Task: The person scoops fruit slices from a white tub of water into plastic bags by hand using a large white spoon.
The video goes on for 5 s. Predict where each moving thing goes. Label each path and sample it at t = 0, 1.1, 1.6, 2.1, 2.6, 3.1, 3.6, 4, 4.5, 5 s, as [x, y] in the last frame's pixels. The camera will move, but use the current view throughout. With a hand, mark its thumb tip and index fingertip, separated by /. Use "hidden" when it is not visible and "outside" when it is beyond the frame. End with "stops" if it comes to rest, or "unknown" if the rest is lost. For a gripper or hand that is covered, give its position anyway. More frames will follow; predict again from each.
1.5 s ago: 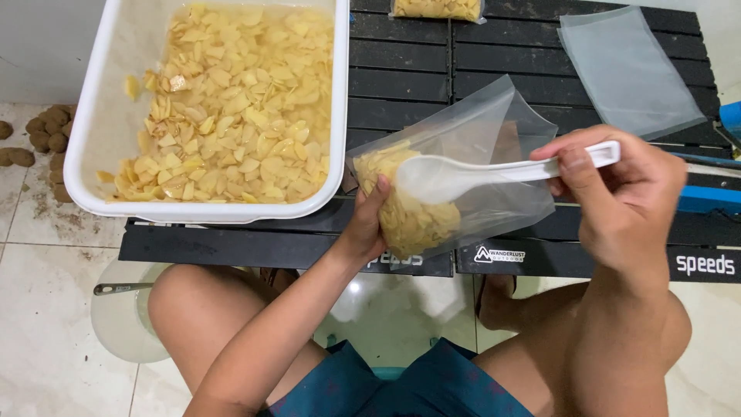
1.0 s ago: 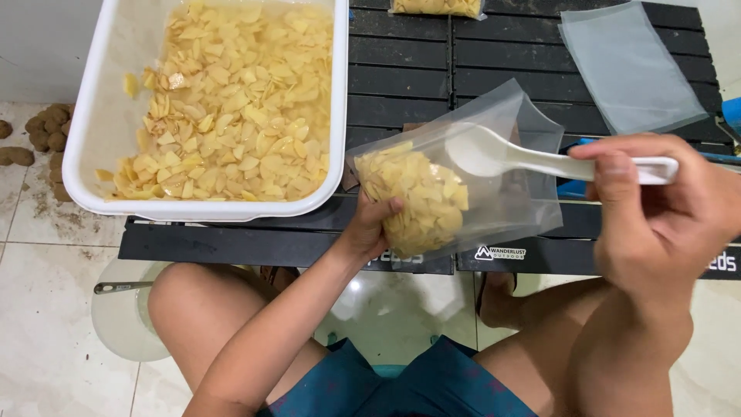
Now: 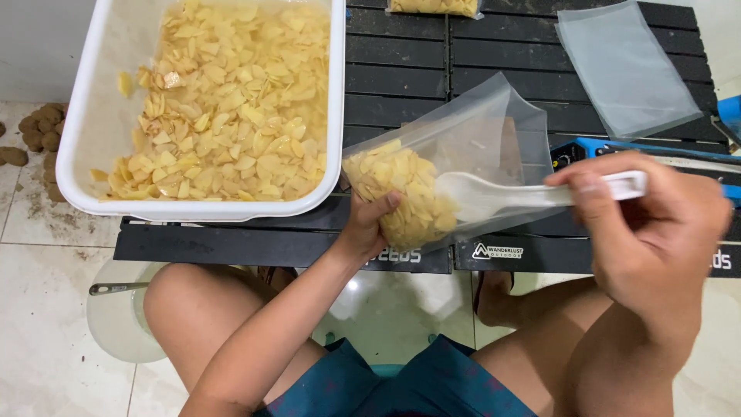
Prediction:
clear plastic bag partly filled with fruit slices: [446, 174] [453, 178] [458, 186] [453, 187] [445, 176] [478, 126] [534, 107] [589, 121] [559, 133] [574, 147]
large white plastic spoon: [533, 196] [503, 181] [511, 208] [575, 174] [686, 110] hidden hidden hidden hidden [479, 189]
left hand: [397, 200]/[400, 165] [381, 175]/[421, 167] [376, 160]/[432, 161] [363, 161]/[422, 157] [353, 160]/[414, 156] [368, 156]/[419, 119] [410, 160]/[419, 121] [462, 153]/[446, 103] [461, 144]/[458, 145] [518, 257]/[485, 143]
right hand: [585, 172]/[573, 176] [538, 213]/[531, 195] [551, 240]/[539, 223] [661, 164]/[653, 154] outside [517, 160]/[519, 154] [598, 167]/[561, 104] [658, 158]/[609, 111] [652, 160]/[595, 127] [680, 181]/[608, 159]

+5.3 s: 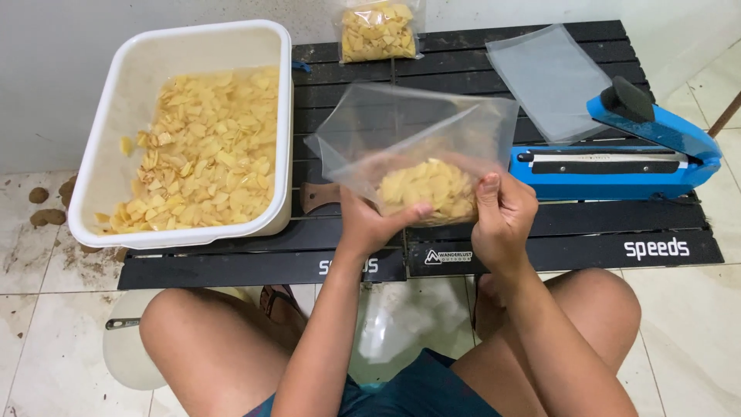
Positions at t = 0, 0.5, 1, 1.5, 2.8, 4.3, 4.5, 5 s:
clear plastic bag partly filled with fruit slices: [419, 160] [430, 149] [427, 139] [366, 138] [344, 165] [379, 196] [378, 200] [378, 204]
large white plastic spoon: [400, 193] [400, 193] hidden hidden [385, 184] [427, 183] [385, 184] [396, 178]
left hand: [433, 208]/[405, 162] [356, 181]/[348, 165] [401, 223]/[382, 182] [347, 198]/[342, 163] [299, 198]/[339, 166] [315, 187]/[339, 180] stops
right hand: [498, 174]/[467, 188] [502, 159]/[461, 152] [496, 159]/[455, 143] [480, 181]/[465, 149] [396, 201]/[391, 184] [457, 199]/[461, 171] [421, 193]/[420, 168] [445, 163]/[441, 165]

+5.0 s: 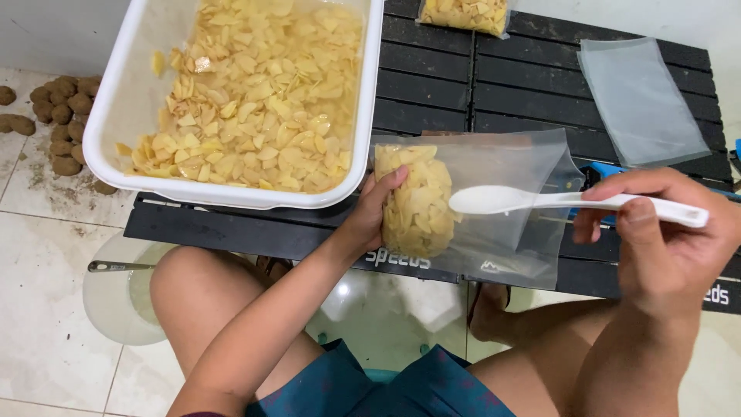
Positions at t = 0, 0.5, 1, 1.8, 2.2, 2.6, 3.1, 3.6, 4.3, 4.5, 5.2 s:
clear plastic bag partly filled with fruit slices: [465, 205] [458, 192] [458, 189] [452, 183] [452, 183] [456, 181] stops
large white plastic spoon: [567, 202] [536, 198] [534, 197] [541, 200] [541, 203] [539, 192] [535, 176] [525, 182] [555, 187] [562, 190] [539, 211]
left hand: [401, 172]/[422, 169] [388, 166]/[423, 162] [384, 165]/[423, 163] [380, 164]/[416, 158] [380, 164]/[416, 158] [390, 173]/[417, 160] [411, 193]/[417, 161] [411, 194]/[415, 160] [411, 194]/[416, 164] [409, 193]/[413, 164] [393, 191]/[417, 168]
right hand: [627, 196]/[602, 192] [628, 191]/[607, 196] [628, 188]/[609, 196] [670, 160]/[616, 186] [671, 162]/[618, 192] [670, 165]/[610, 173] [617, 167]/[577, 165] [581, 174]/[553, 176] [626, 162]/[589, 170] [652, 162]/[608, 170] [600, 225]/[580, 218]

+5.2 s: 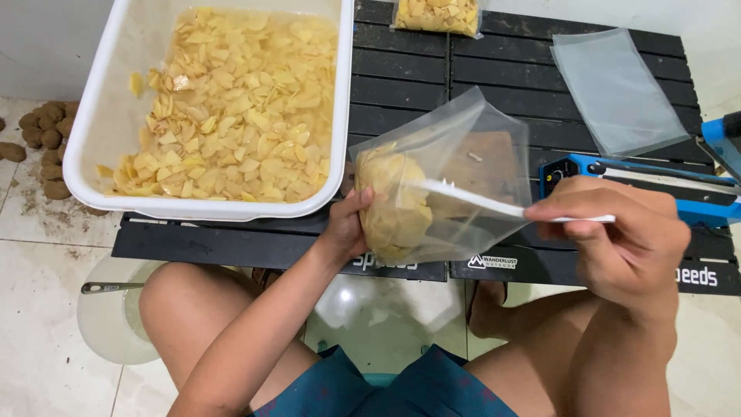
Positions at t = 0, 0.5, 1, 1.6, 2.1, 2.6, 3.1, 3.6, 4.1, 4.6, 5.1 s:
clear plastic bag partly filled with fruit slices: [438, 185] [441, 193] [449, 199] [451, 202] [449, 197] [443, 190] [446, 198] [446, 193] [447, 198] [446, 192] [445, 190]
large white plastic spoon: [504, 207] [483, 192] [487, 198] [515, 204] [483, 210] [469, 193] [509, 204] [518, 203] [504, 197] [508, 203] [523, 195]
left hand: [371, 196]/[396, 173] [381, 201]/[396, 176] [388, 202]/[402, 179] [384, 202]/[410, 180] [384, 196]/[411, 177] [381, 193]/[403, 178] [388, 203]/[400, 178] stops
right hand: [560, 218]/[543, 212] [531, 222]/[521, 216] [524, 239]/[511, 218] [573, 223]/[565, 227] [518, 245]/[511, 231] [508, 216]/[491, 203] [550, 186]/[536, 191] [557, 190]/[546, 191] [540, 185]/[532, 184] [547, 190]/[536, 193] [570, 186]/[555, 187]

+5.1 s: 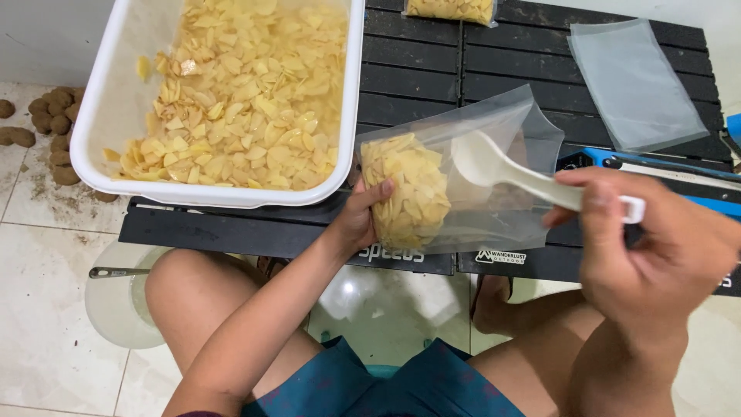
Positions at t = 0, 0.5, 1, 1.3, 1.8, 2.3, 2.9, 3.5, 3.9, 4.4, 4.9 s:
clear plastic bag partly filled with fruit slices: [454, 180] [459, 190] [458, 199] [484, 204] [288, 48] [122, 31] [168, 66] [152, 53] [136, 22] outside outside
large white plastic spoon: [538, 184] [536, 181] [579, 177] [707, 139] [513, 132] [460, 171] outside [202, 11] outside outside outside
left hand: [392, 188]/[407, 165] [393, 191]/[416, 164] [396, 196]/[412, 170] [414, 206]/[431, 172] [213, 111]/[203, 68] [89, 79]/[35, 54] [125, 93]/[92, 44] [108, 92]/[76, 27] [105, 44]/outside [57, 1]/outside outside
right hand: [589, 176]/[572, 176] [632, 142]/[592, 159] [708, 150]/[667, 150] outside/[740, 146] [583, 116]/[577, 116] [503, 174]/[496, 176] outside outside outside outside outside

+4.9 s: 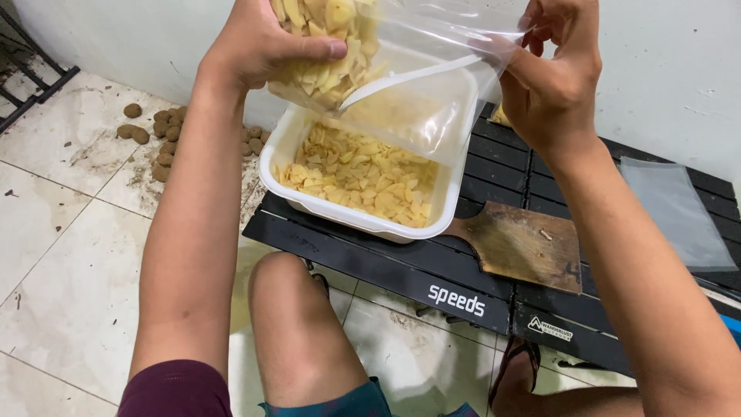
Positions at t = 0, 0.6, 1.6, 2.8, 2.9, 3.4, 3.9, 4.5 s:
clear plastic bag partly filled with fruit slices: [382, 64] [383, 66] [380, 71] [380, 72] [375, 72] stops
large white plastic spoon: [431, 71] [434, 74] [462, 67] [473, 104] [465, 105] [455, 104] stops
left hand: [339, 56]/[328, 24] [359, 48]/[348, 29] [345, 54]/[340, 26] [347, 58]/[342, 29] [345, 59]/[342, 31] [353, 56]/[346, 34] stops
right hand: [487, 35]/[475, 42] [491, 46]/[476, 54] [516, 35]/[512, 49] [521, 69]/[514, 82] [510, 74]/[504, 84] [504, 79]/[498, 86] stops

